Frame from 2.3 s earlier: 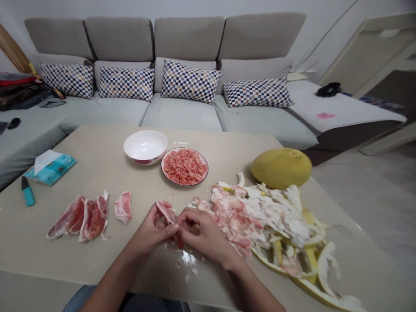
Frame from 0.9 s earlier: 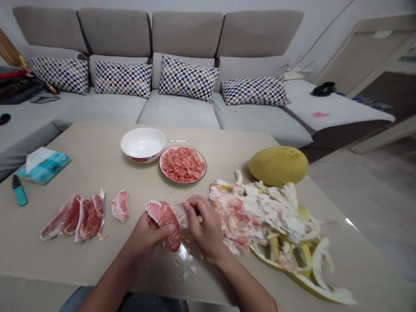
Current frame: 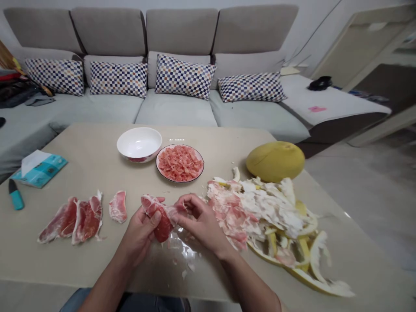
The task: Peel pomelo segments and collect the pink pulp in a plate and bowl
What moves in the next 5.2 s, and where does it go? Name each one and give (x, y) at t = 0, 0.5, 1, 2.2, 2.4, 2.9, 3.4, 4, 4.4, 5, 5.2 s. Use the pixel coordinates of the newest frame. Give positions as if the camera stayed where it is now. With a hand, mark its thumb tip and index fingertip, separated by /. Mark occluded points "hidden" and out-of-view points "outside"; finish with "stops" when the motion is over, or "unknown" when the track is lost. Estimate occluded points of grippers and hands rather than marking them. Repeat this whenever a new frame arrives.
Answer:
pink pomelo segment: (159, 218) (165, 222) (166, 227) (158, 215) (158, 215) (157, 215) (149, 209) (152, 206) (152, 203) (158, 207) (156, 205)
thin pale pomelo membrane: (174, 213) (182, 215) (184, 218) (172, 228) (179, 219) (194, 200) hidden hidden hidden hidden hidden
left hand: (162, 210)/(162, 199) (167, 213)/(167, 205) (167, 219)/(168, 214) (158, 208)/(161, 201) (160, 209)/(163, 203) (154, 206)/(157, 200) (145, 198)/(147, 198) (148, 202)/(147, 192) (155, 207)/(151, 195) (158, 209)/(154, 194) (154, 208)/(150, 194)
right hand: (173, 214)/(177, 206) (179, 210)/(178, 216) (186, 208)/(184, 214) (173, 223)/(166, 218) (168, 225)/(163, 229) (194, 196)/(197, 212) (192, 197)/(190, 197) (175, 219)/(164, 226) (168, 218)/(162, 215) (175, 209)/(173, 213) (179, 208)/(180, 213)

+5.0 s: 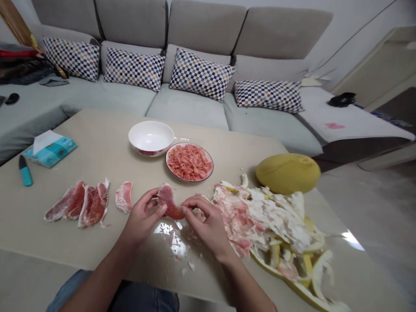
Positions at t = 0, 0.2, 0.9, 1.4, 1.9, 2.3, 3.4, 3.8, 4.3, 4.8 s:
pink pomelo segment: (168, 202) (166, 200) (165, 200) (160, 195) (162, 195) (159, 198) (159, 197) (161, 197) (154, 193) (155, 196)
left hand: (168, 205)/(165, 189) (165, 203)/(160, 188) (165, 201)/(160, 190) (158, 196)/(155, 191) (167, 201)/(157, 189) (174, 207)/(157, 189) (168, 205)/(163, 189) (172, 207)/(167, 190) (164, 200)/(158, 194) (165, 199)/(157, 194)
right hand: (185, 207)/(183, 210) (188, 206)/(189, 211) (190, 206)/(185, 206) (187, 203)/(183, 202) (179, 207)/(178, 204) (177, 209)/(175, 207) (195, 172)/(194, 167) (176, 207)/(174, 206) (187, 188)/(187, 191) (193, 179)/(188, 178)

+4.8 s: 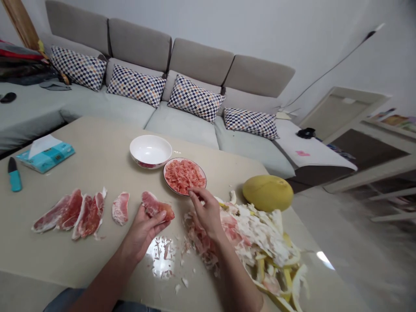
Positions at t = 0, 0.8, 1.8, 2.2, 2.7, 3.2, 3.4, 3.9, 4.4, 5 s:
left hand: (167, 211)/(158, 206) (171, 214)/(163, 208) (173, 215)/(163, 207) (175, 218)/(167, 209) (175, 220)/(168, 212) (170, 214)/(163, 208) (175, 217)/(169, 211) (177, 219)/(168, 215) (177, 221)/(168, 213) (172, 213)/(163, 208)
right hand: (191, 193)/(186, 192) (177, 218)/(171, 217) (175, 216)/(174, 213) (175, 217)/(176, 219) (178, 217)/(177, 219) (185, 210)/(183, 211) (180, 212)/(179, 212) (177, 217)/(176, 216) (186, 210)/(181, 209) (178, 207)/(176, 196)

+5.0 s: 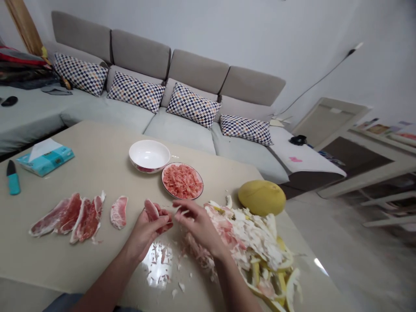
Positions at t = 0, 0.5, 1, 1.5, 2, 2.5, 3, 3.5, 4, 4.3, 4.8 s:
left hand: (170, 216)/(161, 212) (159, 213)/(157, 210) (165, 211)/(162, 208) (171, 217)/(164, 210) (173, 220)/(166, 214) (168, 216)/(166, 216) (169, 218)/(161, 211) stops
right hand: (175, 210)/(174, 199) (184, 179)/(184, 177) (168, 221)/(169, 212) (172, 224)/(171, 220) (174, 229)/(173, 224) (177, 226)/(175, 221) (178, 218)/(176, 219) (173, 222)/(171, 220) (173, 223)/(171, 223) (175, 222)/(170, 221) (174, 220)/(170, 221)

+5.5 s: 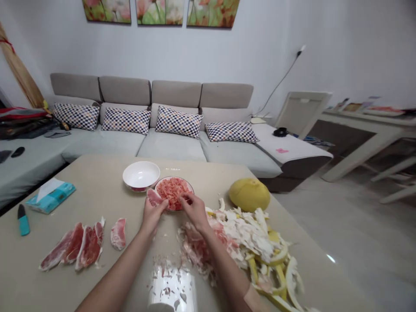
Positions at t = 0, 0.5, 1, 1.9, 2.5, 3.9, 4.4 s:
pink pomelo segment: (155, 198) (162, 182) (168, 185) (169, 181) (155, 203) (150, 223) (149, 226)
left hand: (170, 200)/(160, 196) (168, 179)/(167, 177) (181, 190)/(175, 185) (177, 185)/(173, 182) (157, 200)/(156, 198) (154, 220)/(153, 221) (162, 225)/(155, 226)
right hand: (180, 199)/(177, 199) (183, 189)/(183, 191) (179, 188)/(178, 191) (181, 181)/(178, 180) (180, 199)/(177, 197) (170, 227)/(170, 232) (165, 232)/(162, 225)

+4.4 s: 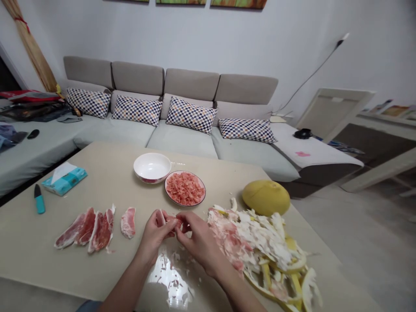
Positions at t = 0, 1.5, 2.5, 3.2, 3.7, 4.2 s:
pink pomelo segment: (163, 219) (157, 217) (172, 177) (178, 176) (175, 172) (174, 172)
small chunk of pink pulp: (179, 223) (177, 220) (195, 186) hidden hidden hidden
left hand: (177, 219)/(168, 220) (169, 215)/(162, 215) (188, 179)/(179, 179) (193, 181)/(185, 176) (185, 171)/(183, 171) (183, 170)/(183, 169)
right hand: (178, 227)/(176, 219) (180, 217)/(176, 217) (195, 185)/(193, 184) (192, 185)/(189, 183) (196, 183)/(192, 178) (191, 178)/(188, 177)

